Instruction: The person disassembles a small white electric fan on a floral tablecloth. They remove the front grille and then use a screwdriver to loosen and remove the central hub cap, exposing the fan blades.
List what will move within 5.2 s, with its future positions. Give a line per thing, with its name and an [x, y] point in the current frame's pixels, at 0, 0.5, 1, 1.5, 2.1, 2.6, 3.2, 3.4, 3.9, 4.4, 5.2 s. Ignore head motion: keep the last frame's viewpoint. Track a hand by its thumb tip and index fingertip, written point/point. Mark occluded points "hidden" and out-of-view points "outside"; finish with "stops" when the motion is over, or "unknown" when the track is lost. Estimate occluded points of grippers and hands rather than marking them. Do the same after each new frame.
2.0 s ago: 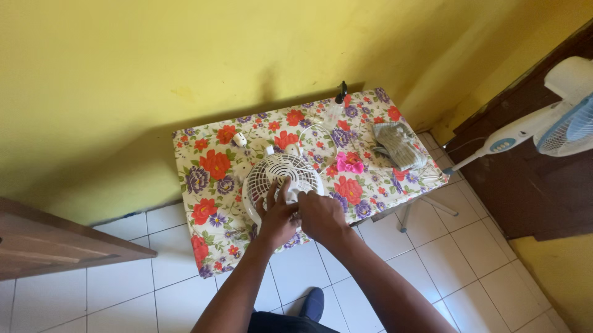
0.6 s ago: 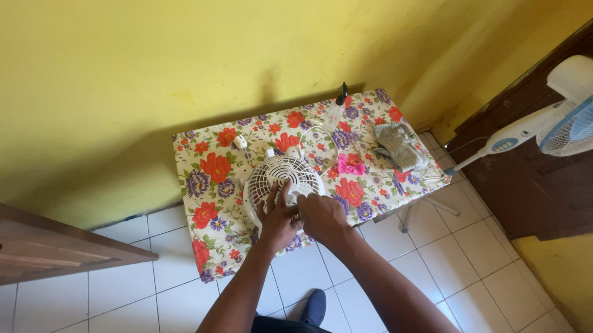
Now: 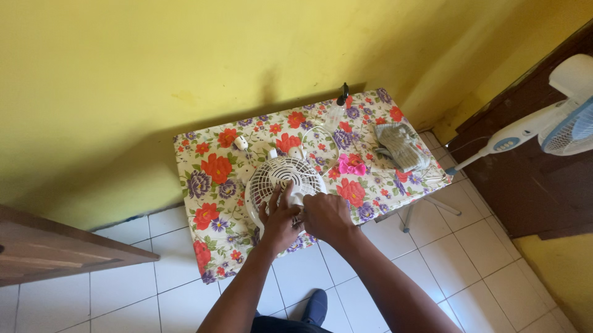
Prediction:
small white electric fan: [285, 195] [287, 197] [287, 196] [288, 195] [288, 195] [289, 195] [293, 193] [294, 189] [300, 185] [300, 182] [305, 178]
green-handled screwdriver: hidden hidden hidden [304, 212] [308, 204] [348, 190] [322, 191] [326, 179] [361, 174] [371, 175] hidden
left hand: [302, 225]/[302, 221] [303, 226]/[306, 222] [305, 227]/[303, 218] [303, 223]/[305, 219] [299, 218]/[305, 206] [287, 194]/[262, 158] [291, 201]/[262, 172] [297, 200]/[266, 177] [308, 196]/[291, 167] [316, 183]/[282, 175] [307, 165]/[297, 151]
right hand: [304, 216]/[312, 213] [301, 215]/[316, 218] [305, 216]/[314, 215] [313, 216]/[314, 212] [300, 206]/[317, 206] [370, 169]/[360, 178] [347, 182]/[339, 187] [349, 172]/[340, 175] [363, 159]/[356, 163] [366, 179]/[367, 176] [356, 165]/[357, 163]

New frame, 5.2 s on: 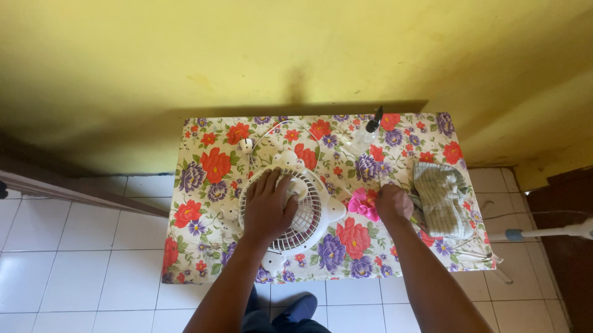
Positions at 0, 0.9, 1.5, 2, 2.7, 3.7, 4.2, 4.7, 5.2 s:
green-handled screwdriver: hidden [358, 201] [345, 208] [348, 210] [341, 209] [351, 193] [348, 196] [338, 193] [341, 193]
left hand: [292, 196]/[287, 175] [309, 187]/[306, 175] [313, 196]/[309, 186] stops
right hand: [379, 198]/[381, 196] [345, 200]/[348, 195] [332, 213]/[337, 210] [334, 216]/[340, 211] [329, 214]/[334, 209] [359, 190]/[358, 181] [353, 193]/[356, 184] [335, 193]/[339, 180] [324, 193]/[348, 192]

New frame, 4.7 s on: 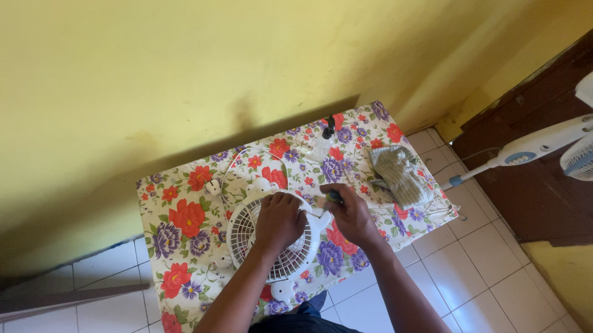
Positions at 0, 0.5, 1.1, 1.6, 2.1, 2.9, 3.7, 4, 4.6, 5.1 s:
left hand: [304, 212]/[299, 205] [303, 212]/[298, 204] [327, 209]/[327, 203] [325, 209]/[328, 199] [324, 211]/[328, 201] [326, 212]/[327, 204] [327, 214]/[326, 206] [326, 215]/[328, 206] [324, 211]/[325, 206] [327, 214]/[326, 207]
right hand: [326, 203]/[325, 189] [316, 207]/[337, 197] [334, 202]/[327, 189] [323, 203]/[325, 184] [321, 206]/[325, 187] [321, 202]/[338, 200] [317, 200]/[337, 205] [323, 203]/[334, 202] [318, 201]/[338, 209] [319, 204]/[339, 206]

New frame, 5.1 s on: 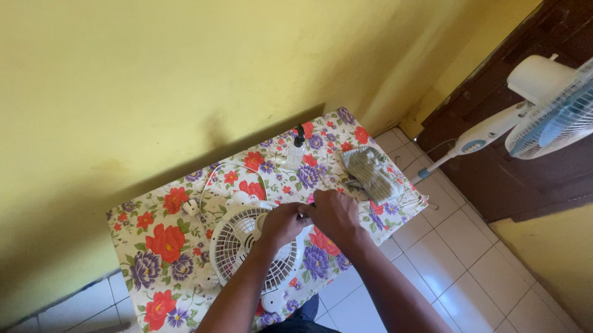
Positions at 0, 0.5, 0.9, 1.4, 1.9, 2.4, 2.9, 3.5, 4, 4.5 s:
right hand: [301, 210]/[321, 209] [303, 208]/[324, 211] [305, 206]/[326, 212] [299, 208]/[323, 215] [298, 206]/[318, 212] [299, 208]/[319, 211] [301, 211]/[327, 214] [304, 210]/[309, 199] [299, 213]/[305, 195] [303, 211]/[307, 206]

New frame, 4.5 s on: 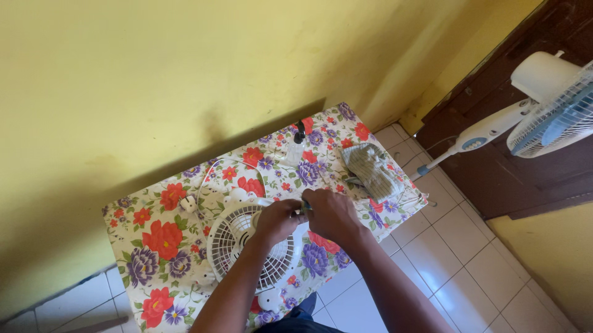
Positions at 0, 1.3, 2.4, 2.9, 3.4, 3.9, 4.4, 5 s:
green-handled screwdriver: [304, 207] [323, 182] hidden hidden hidden hidden [304, 218] [304, 220]
small pink cloth: [317, 197] [317, 197] [323, 203] [324, 207] [324, 204] [318, 216] stops
left hand: [307, 217]/[306, 210] [285, 203]/[290, 186] [272, 211]/[252, 207] [264, 206]/[247, 209] [264, 207]/[246, 209] [269, 208]/[246, 202] [283, 228]/[263, 208] [282, 226]/[262, 206]
right hand: [305, 210]/[309, 205] [342, 174]/[347, 178] [328, 203]/[337, 202] [336, 201]/[338, 195] [334, 200]/[337, 199] [330, 193]/[333, 194] [299, 225]/[302, 221] [297, 230]/[304, 223]

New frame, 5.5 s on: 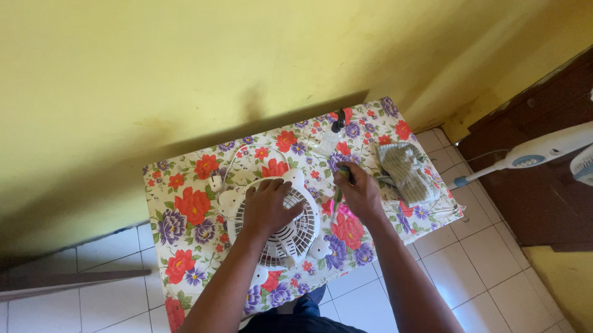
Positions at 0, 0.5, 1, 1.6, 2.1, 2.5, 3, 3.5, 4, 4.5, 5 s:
green-handled screwdriver: [339, 188] [332, 186] [329, 187] [330, 187] [327, 188] [329, 189] [340, 190] [349, 195] [360, 227] [340, 217] [336, 214]
small pink cloth: [337, 204] [337, 204] [337, 204] [337, 204] [337, 204] [337, 204] [337, 204] [337, 204] [337, 204] [344, 191] [342, 187]
left hand: [303, 206]/[288, 186] [302, 204]/[286, 185] [302, 204]/[286, 186] [303, 204]/[287, 185] [310, 211]/[307, 209] [314, 217]/[310, 214] [315, 223]/[309, 217] [316, 221]/[310, 213] [308, 199]/[307, 196] stops
right hand: [339, 177]/[338, 169] [329, 186]/[329, 175] [324, 190]/[325, 181] [325, 189]/[327, 179] [321, 192]/[326, 180] [323, 193]/[328, 182] [337, 188]/[341, 179] [352, 187]/[354, 177] [334, 218]/[334, 212] [332, 214]/[335, 212] [331, 209]/[334, 210]

